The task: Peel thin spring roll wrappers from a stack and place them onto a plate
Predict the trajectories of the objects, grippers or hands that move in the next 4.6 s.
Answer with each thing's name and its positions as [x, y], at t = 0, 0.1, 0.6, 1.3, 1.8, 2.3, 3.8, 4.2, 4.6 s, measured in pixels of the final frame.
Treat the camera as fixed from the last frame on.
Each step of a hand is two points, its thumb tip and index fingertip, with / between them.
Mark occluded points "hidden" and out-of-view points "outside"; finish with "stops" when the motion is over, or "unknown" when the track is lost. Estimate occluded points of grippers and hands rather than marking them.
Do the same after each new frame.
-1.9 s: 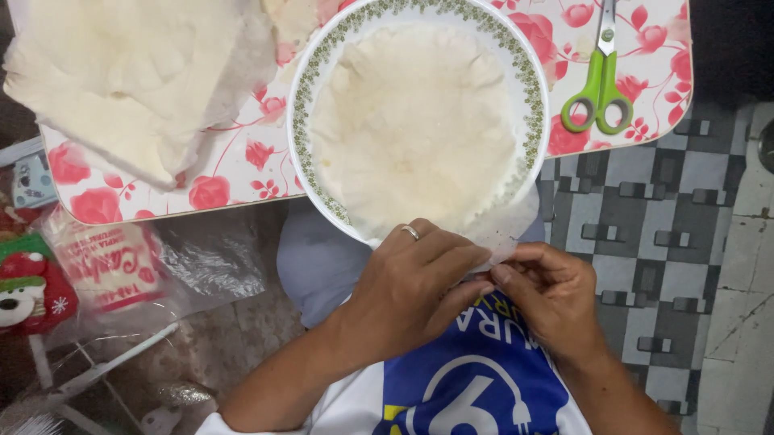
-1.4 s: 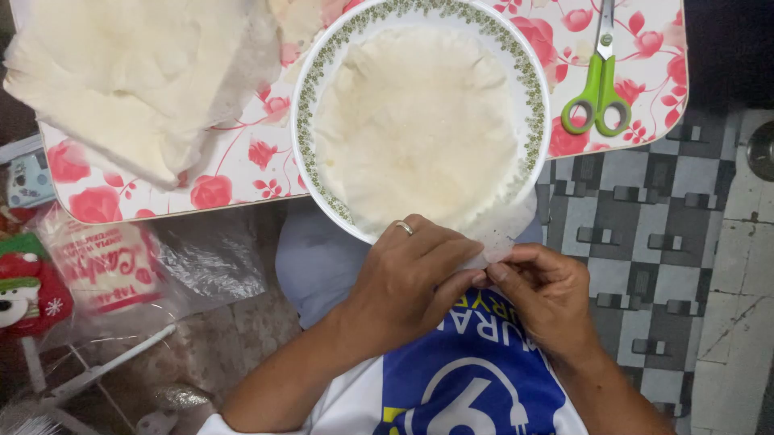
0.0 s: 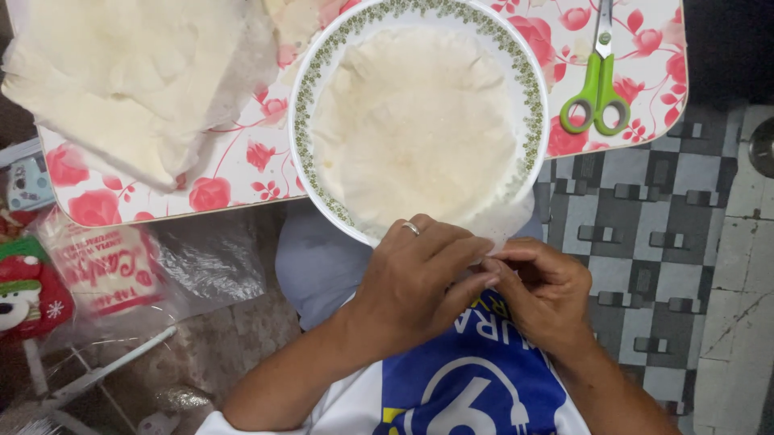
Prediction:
thin round translucent spring roll wrapper: [437, 162] [436, 162] [433, 161] [436, 162] [437, 161] [435, 159] [416, 170] [408, 183] [419, 187]
left hand: [494, 272]/[487, 247] [490, 268]/[485, 247] [475, 253]/[478, 256] [471, 257]/[483, 240] [470, 253]/[493, 239] [468, 243]/[486, 231] [404, 264]/[406, 261] [379, 226]/[365, 193] [359, 206]/[357, 193]
right hand: [489, 265]/[488, 257] [487, 265]/[487, 255] [482, 267]/[480, 263] [485, 271]/[483, 264] [484, 267]/[483, 261] [484, 268]/[486, 260] [484, 247]/[482, 237] [482, 218]/[484, 222] [515, 191]/[520, 192]

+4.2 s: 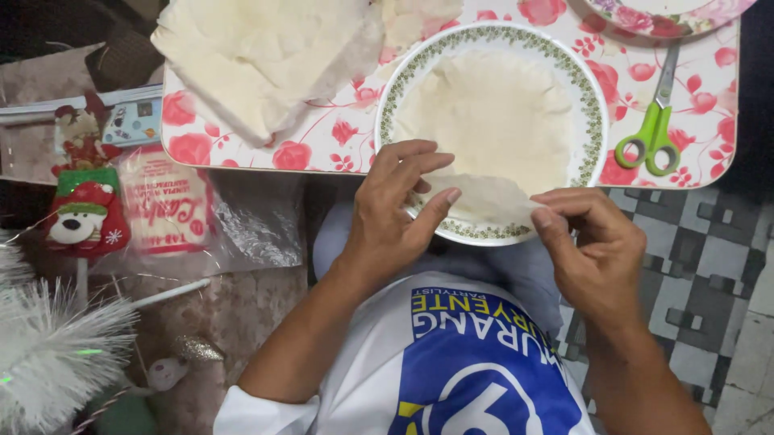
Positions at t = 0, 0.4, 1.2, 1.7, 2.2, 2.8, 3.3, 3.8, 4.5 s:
thin round translucent spring roll wrapper: [484, 163] [489, 171] [506, 156] [518, 128] [508, 114] [524, 97] [552, 148] [559, 157] [548, 154]
left hand: [453, 193]/[450, 161] [436, 176]/[436, 165] [496, 95]/[483, 95] [502, 64]/[488, 75] [479, 55]/[469, 64] [477, 64]/[465, 71] [512, 108]/[504, 117] [517, 122]/[506, 128] [500, 127]/[489, 134]
right hand: [539, 209]/[540, 213] [573, 190]/[575, 195] [608, 132]/[612, 143] [608, 123]/[611, 134] [559, 152]/[575, 132] [593, 103]/[607, 104] [622, 126]/[632, 127] [621, 150]/[634, 147] [538, 242]/[538, 228]

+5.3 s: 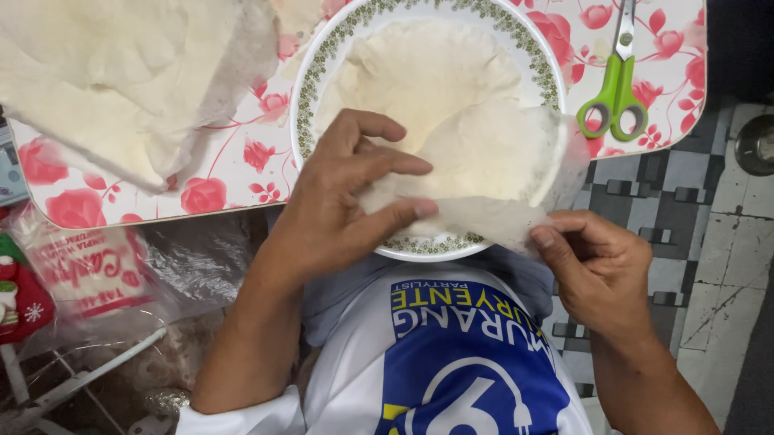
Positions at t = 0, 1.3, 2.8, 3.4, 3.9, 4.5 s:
thin round translucent spring roll wrapper: [484, 184] [502, 193] [546, 223] [563, 210] [546, 203] [501, 184]
left hand: [431, 210]/[431, 174] [454, 218]/[440, 216] [470, 254]/[452, 227] [451, 239]/[439, 239] [449, 237]/[446, 205] [433, 200]/[424, 165]
right hand: [538, 231]/[533, 230] [561, 237]/[571, 223] [617, 207]/[624, 212] [678, 192]/[681, 186] [660, 168]/[673, 163] [600, 150]/[606, 144]

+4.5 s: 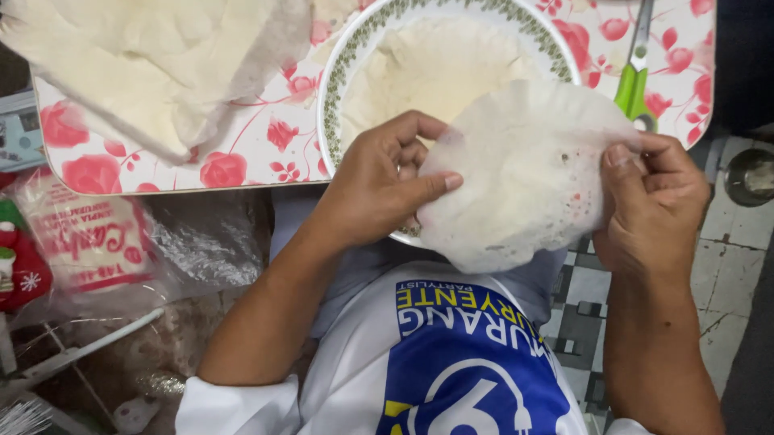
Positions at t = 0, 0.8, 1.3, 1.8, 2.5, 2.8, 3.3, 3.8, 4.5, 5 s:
thin round translucent spring roll wrapper: [522, 174] [520, 175] [515, 185] [515, 189] [527, 191] [527, 190] [520, 190] [517, 190] [515, 195] [513, 196]
left hand: [460, 181]/[453, 148] [451, 148]/[449, 131] [448, 136]/[451, 142] [446, 136]/[443, 147] [424, 122]/[441, 110] [431, 130]/[441, 111] [433, 136]/[448, 117] [451, 161]/[458, 117] [445, 162]/[455, 136] [446, 166]/[453, 141]
right hand: [616, 150]/[622, 145] [600, 176]/[618, 150] [604, 197]/[609, 176] [620, 225]/[590, 198] [574, 220]/[578, 195] [574, 219]/[579, 193] [564, 222]/[568, 201] [568, 216]/[576, 194] [572, 215]/[574, 197] [532, 270]/[537, 248]

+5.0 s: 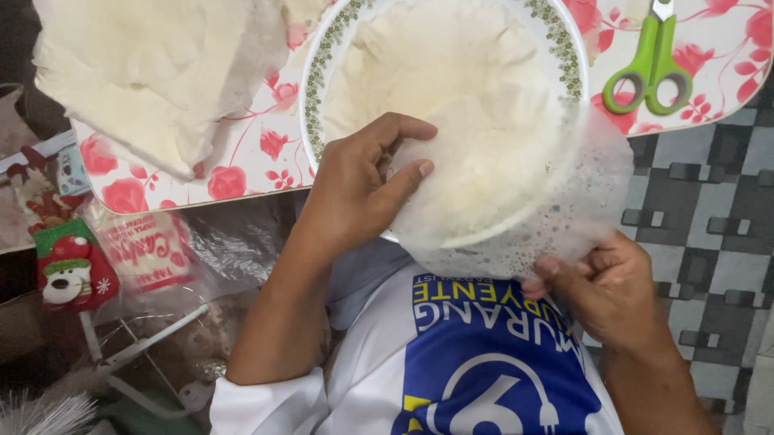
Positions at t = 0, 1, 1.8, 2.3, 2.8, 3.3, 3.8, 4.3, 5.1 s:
thin round translucent spring roll wrapper: [509, 188] [506, 179] [511, 179] [516, 178] [516, 175] [509, 178] [498, 175] [496, 182] [496, 186]
left hand: [422, 166]/[428, 139] [464, 267]/[452, 261] [464, 264]/[452, 257] [472, 260]/[459, 258] [479, 263]/[465, 259] [471, 263]/[467, 264] [459, 262]/[451, 260] [451, 266]/[443, 264] [449, 268]/[439, 266]
right hand: [543, 265]/[550, 240] [570, 243]/[571, 225] [559, 256]/[559, 239] [533, 282]/[559, 231] [536, 266]/[553, 235] [509, 277]/[517, 269] [535, 269]/[551, 244] [549, 276]/[545, 234] [591, 264]/[550, 242]

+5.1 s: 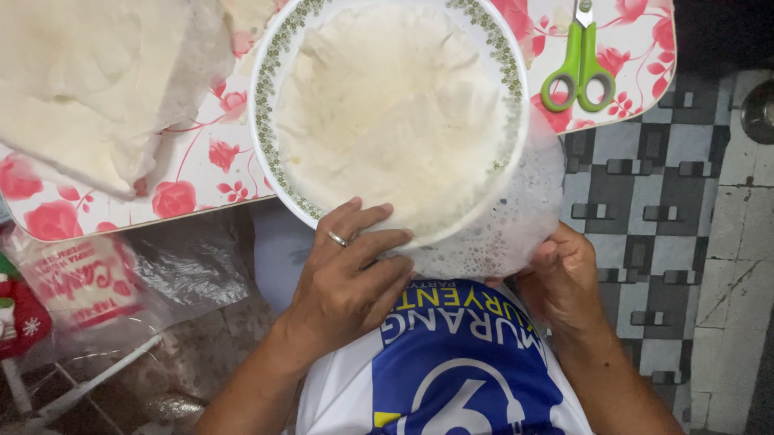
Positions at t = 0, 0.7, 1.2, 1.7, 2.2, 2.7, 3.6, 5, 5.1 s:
thin round translucent spring roll wrapper: [452, 184] [448, 179] [449, 180] [452, 186] [444, 230] [383, 231] [69, 28] [5, 13] [5, 13]
left hand: [414, 267]/[404, 266] [404, 266]/[398, 258] [378, 262]/[365, 247] [301, 254]/[298, 248] [395, 287]/[396, 280] [337, 280]/[336, 260] outside [403, 223]/[396, 180] [411, 225]/[406, 180]
right hand: [545, 251]/[507, 235] [502, 243]/[502, 240] [499, 243]/[496, 241] [499, 250]/[496, 248] [466, 306]/[476, 246] [453, 296]/[439, 276] [458, 270]/[447, 251] [492, 225]/[492, 215] [502, 213]/[506, 204]

